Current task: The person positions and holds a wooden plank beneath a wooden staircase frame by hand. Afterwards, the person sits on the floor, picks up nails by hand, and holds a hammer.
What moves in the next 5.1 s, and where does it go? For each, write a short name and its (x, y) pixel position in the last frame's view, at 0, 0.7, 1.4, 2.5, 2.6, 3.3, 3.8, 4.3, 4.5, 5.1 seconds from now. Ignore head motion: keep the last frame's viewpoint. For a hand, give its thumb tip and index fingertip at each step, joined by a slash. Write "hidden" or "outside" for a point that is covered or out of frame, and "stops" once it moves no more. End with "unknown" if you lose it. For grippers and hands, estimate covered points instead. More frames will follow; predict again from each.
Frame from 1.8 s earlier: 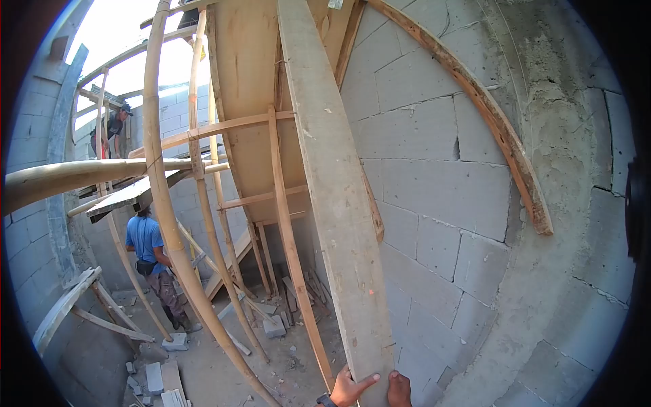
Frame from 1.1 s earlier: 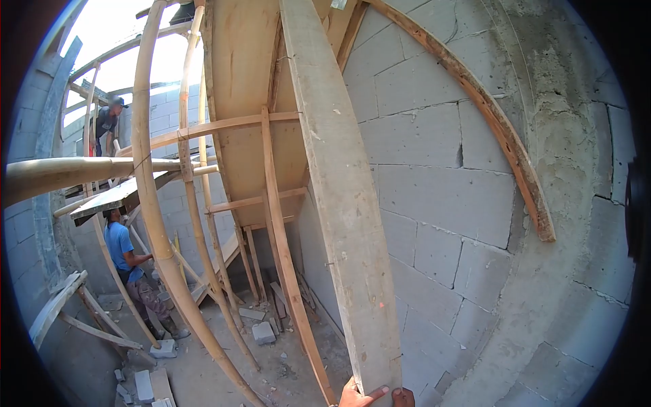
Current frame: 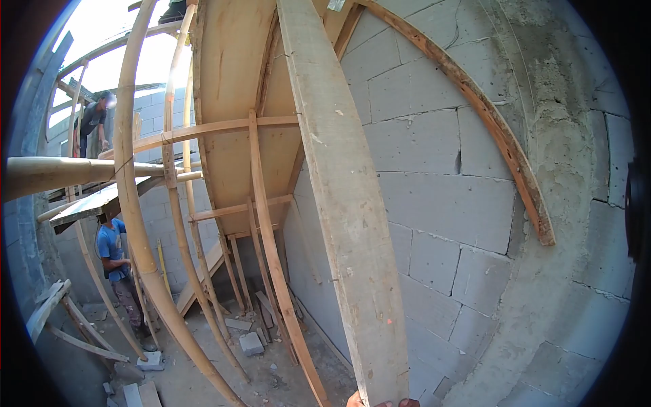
long grey wooden plank: (354, 224) (347, 289) (372, 366) (354, 276) (354, 278) (353, 308) (351, 290) (352, 289) (352, 289) (346, 288)
left hand: outside/(380, 385) (390, 401)/(373, 382) (397, 395)/(377, 393) (401, 399)/(376, 398) (400, 398)/(375, 397) (400, 395)/(377, 394) (402, 396)/(385, 395) (405, 398)/(385, 397) (403, 398)/(385, 396) (390, 393)/(373, 393)
right hand: (394, 402)/(391, 400) (403, 400)/(390, 397) outside outside (431, 400)/(430, 396) (405, 402)/(397, 403) (405, 404)/(399, 402) stops

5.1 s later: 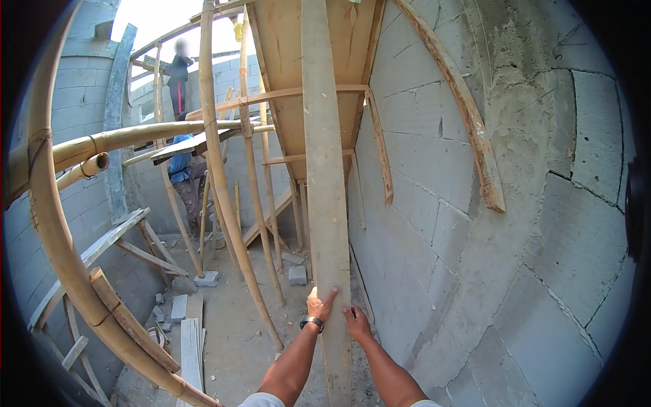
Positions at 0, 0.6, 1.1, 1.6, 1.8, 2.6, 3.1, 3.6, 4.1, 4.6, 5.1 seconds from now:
long grey wooden plank: (328, 201) (328, 198) (330, 189) (333, 195) (331, 190) (328, 194) (328, 186) (334, 181) (334, 177) (342, 182) (339, 176)

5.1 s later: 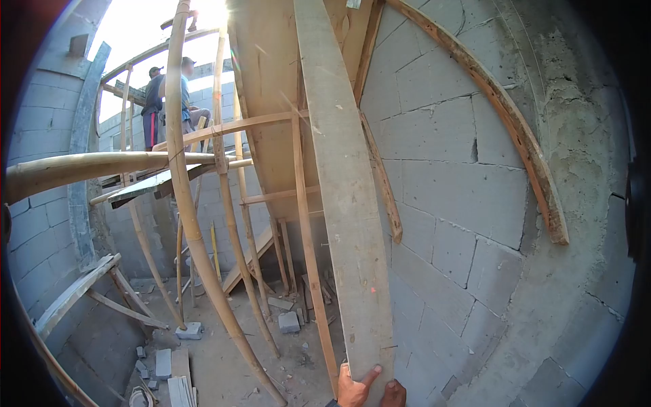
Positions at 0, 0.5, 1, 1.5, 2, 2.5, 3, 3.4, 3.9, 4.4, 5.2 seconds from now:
long grey wooden plank: (354, 222) (358, 219) (357, 224) (356, 223) (350, 222) (343, 226) (343, 237) (349, 276) (342, 237) (346, 264) (349, 268)

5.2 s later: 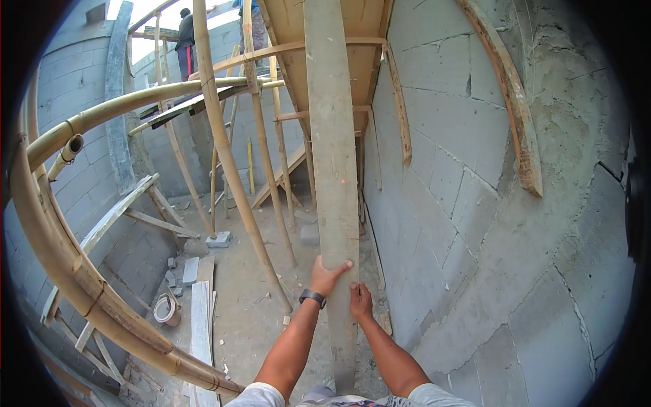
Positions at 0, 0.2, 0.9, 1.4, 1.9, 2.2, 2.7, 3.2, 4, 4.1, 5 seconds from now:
long grey wooden plank: (336, 168) (333, 156) (334, 152) (333, 149) (332, 150) (332, 150) (332, 152) (334, 157) (333, 153) (332, 152) (335, 185)

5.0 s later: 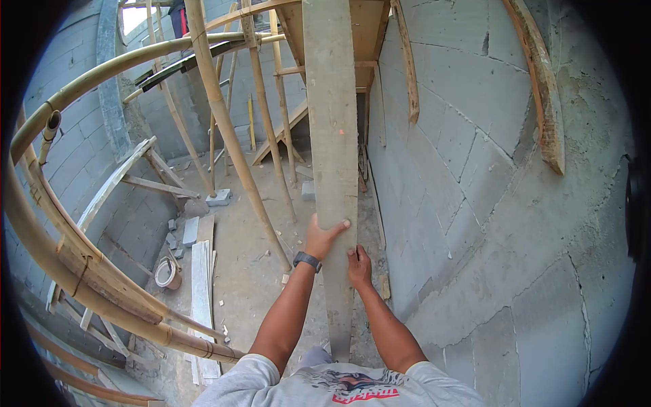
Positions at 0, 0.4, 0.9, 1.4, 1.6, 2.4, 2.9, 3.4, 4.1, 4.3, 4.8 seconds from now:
long grey wooden plank: (334, 137) (329, 156) (318, 157) (329, 163) (337, 171) (339, 233) (341, 212) (343, 209) (340, 212) (341, 213) (336, 255)
left hand: (346, 223)/(333, 215) (346, 224)/(334, 214) (345, 223)/(333, 214) (347, 224)/(333, 213) (341, 233)/(322, 221) (292, 395)/(282, 396) (301, 368)/(292, 369) (300, 388)/(291, 389) (296, 378)/(288, 380) (294, 380)/(286, 381) (288, 384)/(279, 385)
right hand: (350, 249)/(349, 248) (349, 249)/(350, 245) (353, 249)/(353, 244) (350, 248)/(351, 244) (351, 248)/(349, 247) (352, 231)/(350, 244) stops

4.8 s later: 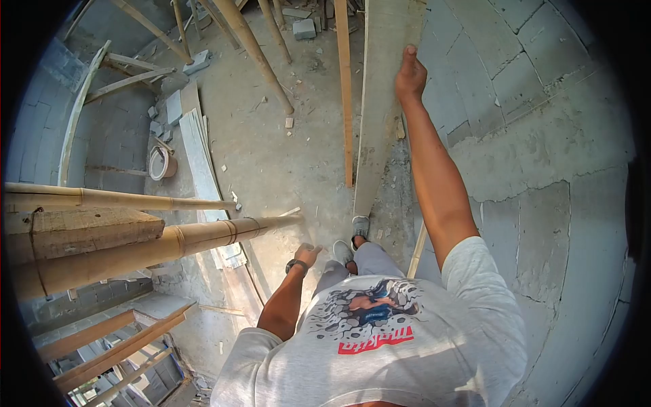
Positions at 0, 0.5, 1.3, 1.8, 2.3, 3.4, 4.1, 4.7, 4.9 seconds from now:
long grey wooden plank: (384, 76) (383, 80) (394, 36) (397, 14) outside outside outside outside outside
left hand: (322, 246)/(311, 249) (323, 249)/(313, 251) (331, 239)/(321, 241) (328, 241)/(318, 244) (325, 239)/(315, 242) (330, 232)/(320, 236) (358, 163)/(347, 166) (384, 101)/(374, 99) (377, 104)/(368, 103)

